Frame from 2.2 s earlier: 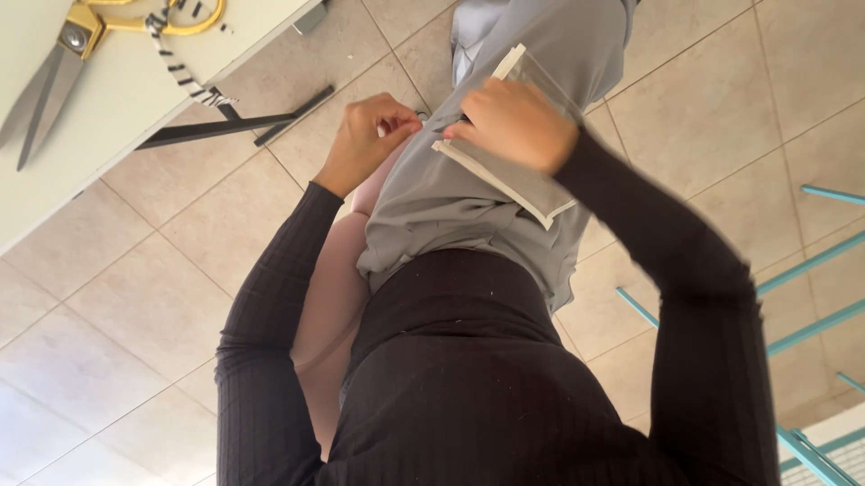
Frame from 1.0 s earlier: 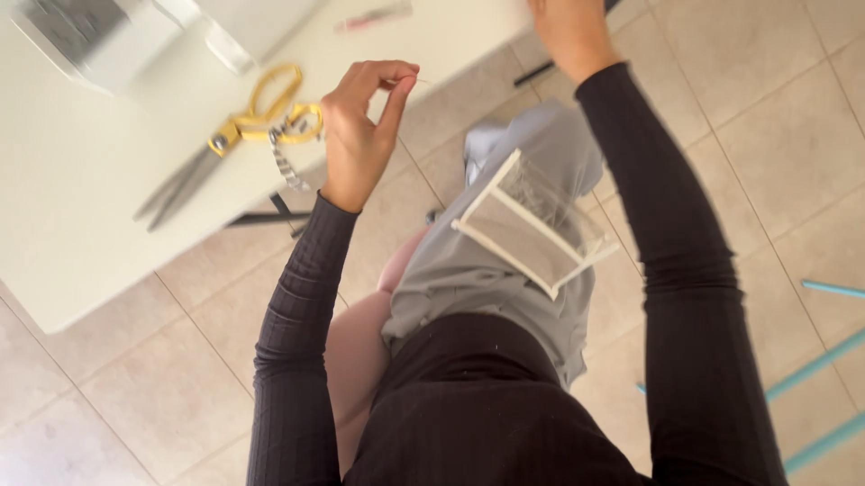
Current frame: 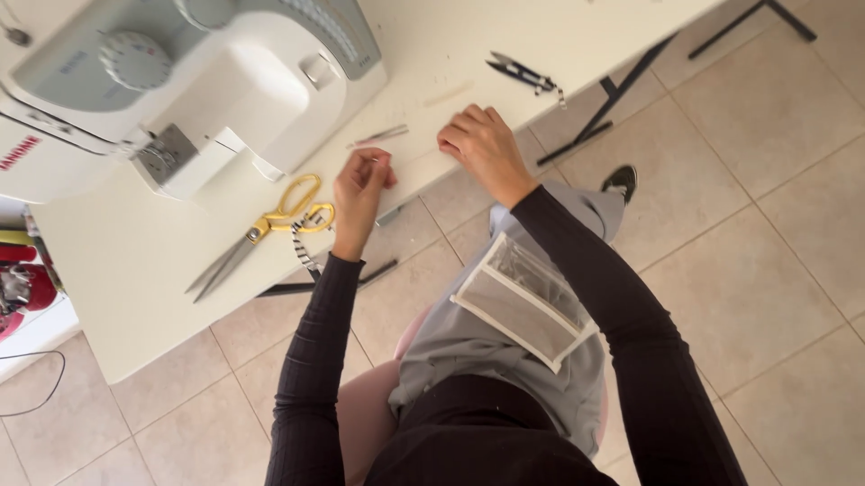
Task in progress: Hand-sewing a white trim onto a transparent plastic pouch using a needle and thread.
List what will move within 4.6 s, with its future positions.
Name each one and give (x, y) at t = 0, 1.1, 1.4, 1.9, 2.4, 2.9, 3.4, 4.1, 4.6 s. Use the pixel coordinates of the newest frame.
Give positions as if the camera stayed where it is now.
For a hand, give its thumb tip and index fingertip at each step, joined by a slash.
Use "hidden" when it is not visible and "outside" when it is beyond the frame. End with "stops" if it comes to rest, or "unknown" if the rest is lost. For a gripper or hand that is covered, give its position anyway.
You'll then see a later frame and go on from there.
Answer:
transparent plastic zipper pouch: (524, 301) (552, 301) (579, 290) (575, 327) (537, 374) (537, 356) (529, 346) (540, 354) (543, 361)
short white trim strip: (447, 94) (447, 94) (447, 94) (447, 94) (447, 94) (482, 82) (501, 97) (590, 277) (593, 288)
left hand: (382, 162)/(385, 157) (550, 351)/(549, 337) (564, 334)/(569, 328) (578, 325)/(580, 289) (561, 318)/(562, 303) (563, 296)/(568, 286) (546, 283)/(548, 279) (572, 302)/(566, 279) (579, 304)/(571, 287)
right hand: (438, 146)/(443, 146) (606, 341)/(592, 328) (632, 342)/(632, 309) (581, 321)/(584, 321) (566, 325)/(567, 326) (505, 87)/(500, 75) (512, 107)/(517, 106) (586, 276)/(577, 273) (605, 283)/(589, 283)

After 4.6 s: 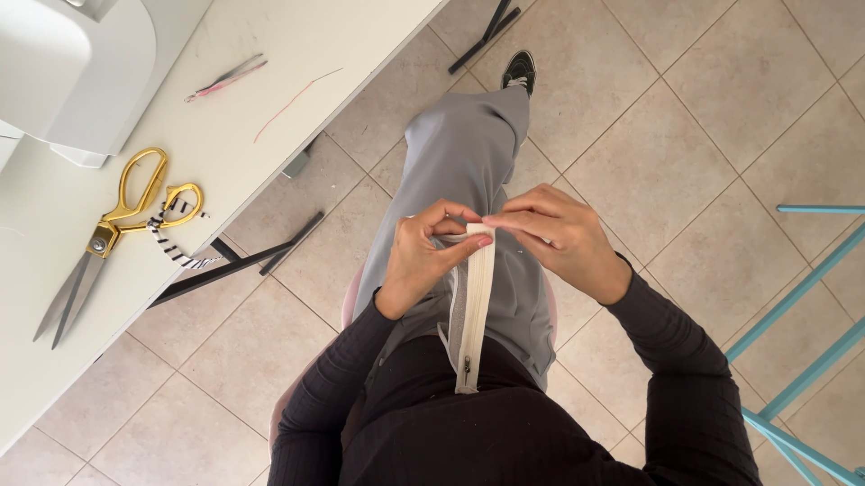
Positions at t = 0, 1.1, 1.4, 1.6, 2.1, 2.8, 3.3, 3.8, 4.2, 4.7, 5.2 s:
transparent plastic zipper pouch: (469, 308) (469, 311) (471, 311) (469, 310) (472, 306) (433, 274) stops
short white trim strip: (495, 227) (492, 230) (494, 230) (496, 230) (502, 229) (448, 284) (432, 305) stops
needle with red thread: (295, 100) (295, 100) (295, 100) (295, 100) (295, 100) (295, 100) (279, 116) (283, 227) (323, 339) (299, 371) (291, 381)
left hand: (488, 242)/(477, 225) (492, 247)/(478, 233) (480, 237)/(480, 237) (477, 236)/(478, 235) (494, 248)/(489, 218) (348, 155)/(355, 153) (239, 140)/(240, 148) (283, 211)/(285, 215) (319, 305)/(320, 309) (303, 339)/(311, 343) (288, 330)/(308, 321)
right hand: (507, 215)/(490, 221) (490, 230)/(493, 235) (493, 230)/(496, 232) (501, 231)/(503, 231) (500, 228)/(501, 227) (450, 286)/(448, 282) (448, 226)/(443, 219) (302, 213)/(293, 203) (348, 286)/(351, 288) (339, 298)/(334, 311) (345, 320)/(329, 337)

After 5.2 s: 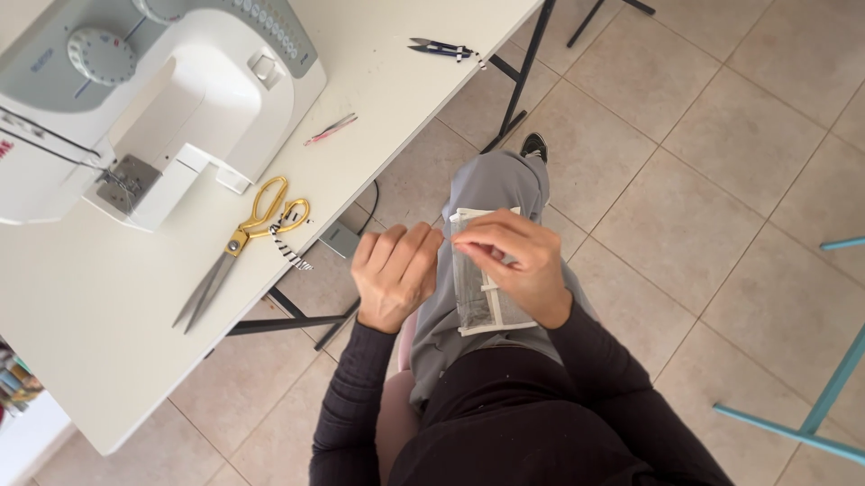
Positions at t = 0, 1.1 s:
left hand: (433, 232)/(442, 234) (459, 254)/(470, 259)

